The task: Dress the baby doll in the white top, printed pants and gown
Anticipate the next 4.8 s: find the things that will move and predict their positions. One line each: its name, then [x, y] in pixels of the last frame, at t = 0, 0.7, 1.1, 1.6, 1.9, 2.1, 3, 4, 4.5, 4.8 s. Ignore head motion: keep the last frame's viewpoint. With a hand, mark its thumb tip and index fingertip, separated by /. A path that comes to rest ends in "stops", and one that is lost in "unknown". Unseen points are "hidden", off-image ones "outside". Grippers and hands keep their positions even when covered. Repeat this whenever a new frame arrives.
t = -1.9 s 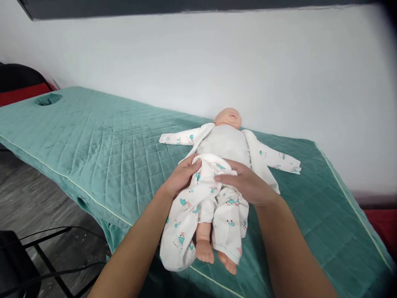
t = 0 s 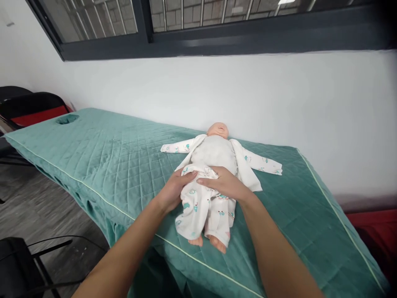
printed baby pants: [203, 201] [214, 230] [202, 227] [205, 227] [205, 226] [206, 222] [203, 204] stops
left hand: [199, 173]/[204, 172] [198, 235]/[200, 228] [180, 230]/[179, 231] [185, 228]/[182, 230] [189, 240]/[187, 229] [181, 218]/[181, 214] [185, 169]/[190, 167] [189, 167]/[192, 165] stops
right hand: [199, 181]/[193, 174] [202, 207]/[201, 200] [198, 210]/[200, 202] [196, 208]/[202, 201] [196, 204]/[202, 199] [196, 207]/[205, 200] [203, 187]/[201, 186] [203, 182]/[210, 183] stops

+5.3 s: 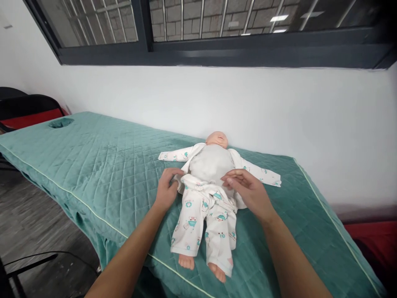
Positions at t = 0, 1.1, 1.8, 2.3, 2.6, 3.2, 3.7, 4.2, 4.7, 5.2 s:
printed long-sleeved baby gown: [241, 166] [248, 177] [246, 171] [241, 166] stops
left hand: [177, 181]/[184, 174] [173, 160]/[169, 158] [167, 164]/[168, 162] [177, 165]/[177, 164] [193, 183]/[196, 181] [193, 188]/[192, 191] [192, 163]/[190, 164] [195, 167]/[189, 171] [189, 182]/[194, 173] [192, 173]/[192, 171]
right hand: [228, 178]/[228, 176] [264, 179]/[266, 181] [236, 181]/[237, 191] [236, 181]/[239, 191] [218, 191]/[222, 199] [222, 187]/[227, 192] [232, 180]/[235, 182] [237, 179]/[241, 180] [233, 190]/[232, 184] [232, 188]/[231, 183]

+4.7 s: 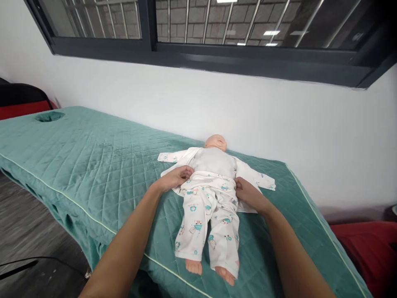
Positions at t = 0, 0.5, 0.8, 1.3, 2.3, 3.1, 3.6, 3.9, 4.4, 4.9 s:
left hand: [191, 184]/[195, 175] [192, 174]/[193, 172] [196, 181]/[199, 177] [194, 177]/[198, 172] [191, 174]/[192, 169] [199, 172]/[201, 166] [204, 176]/[203, 174] [205, 161]/[200, 162] [200, 160]/[197, 163] [191, 172]/[198, 166]
right hand: [232, 192]/[231, 187] [231, 191]/[230, 185] [229, 189]/[230, 185] [230, 186]/[230, 181] [235, 183]/[235, 178] [226, 184]/[233, 183] [228, 179]/[232, 184] [227, 168]/[232, 174] [234, 164]/[236, 167] [234, 179]/[234, 177]

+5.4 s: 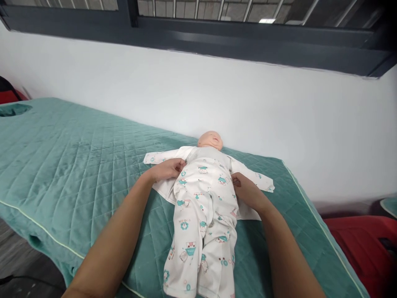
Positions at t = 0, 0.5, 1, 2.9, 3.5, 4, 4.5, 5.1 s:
right hand: [231, 185]/[229, 182] [228, 186]/[225, 186] [224, 182]/[220, 174] [221, 183]/[216, 176] [223, 183]/[217, 178] [221, 180]/[219, 179] [225, 181]/[223, 179] [226, 171]/[226, 168]

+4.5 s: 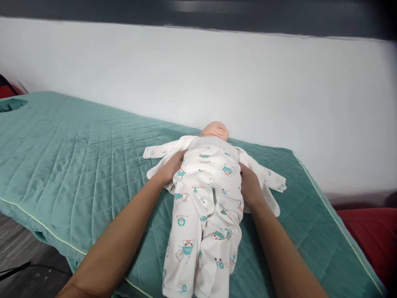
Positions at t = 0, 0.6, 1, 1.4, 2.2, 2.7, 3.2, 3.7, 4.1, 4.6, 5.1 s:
printed baby pants: [205, 212] [204, 212] [204, 212] [204, 204] [205, 204] [204, 205] [199, 212] [199, 211] [197, 221] [203, 215] [203, 233]
left hand: [195, 165]/[199, 155] [187, 151]/[189, 149] [204, 154]/[203, 152] [201, 140]/[197, 142] [197, 140]/[196, 142] [193, 146]/[196, 145] [161, 266]/[168, 249] [157, 284]/[165, 284] [142, 283]/[149, 281] [191, 287]/[205, 274] outside
right hand: [231, 175]/[228, 173] [232, 163]/[232, 160] [229, 163]/[232, 165] [226, 149]/[228, 154] [226, 145]/[229, 152] [232, 153]/[226, 147] [205, 296]/[198, 272] [189, 286]/[181, 280] outside [216, 297]/[218, 283] outside

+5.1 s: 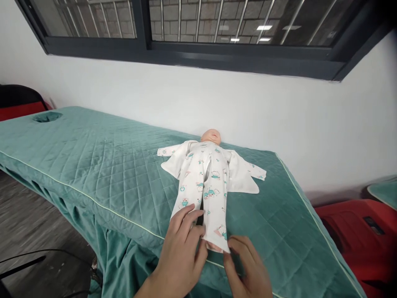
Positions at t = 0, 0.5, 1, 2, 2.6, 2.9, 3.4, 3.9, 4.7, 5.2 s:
printed long-sleeved baby gown: [238, 170] [238, 170] [238, 170] [241, 169] [241, 171] [239, 174] [240, 164] [223, 171] [220, 171] [218, 172]
left hand: [200, 238]/[208, 233] [181, 222]/[184, 225] [179, 180]/[183, 179] [189, 185]/[190, 184] [181, 190]/[185, 192] [170, 168]/[170, 164] [188, 149]/[186, 153] [194, 146]/[193, 149] [213, 140]/[213, 143] [215, 141]/[216, 142]
right hand: [226, 249]/[222, 242] [237, 226]/[230, 217] [226, 193]/[217, 190] [230, 203]/[222, 199] [231, 205]/[222, 206] [249, 188]/[246, 185] [253, 162]/[254, 165] [228, 154]/[226, 157] [219, 145]/[219, 148] [218, 142]/[217, 143]

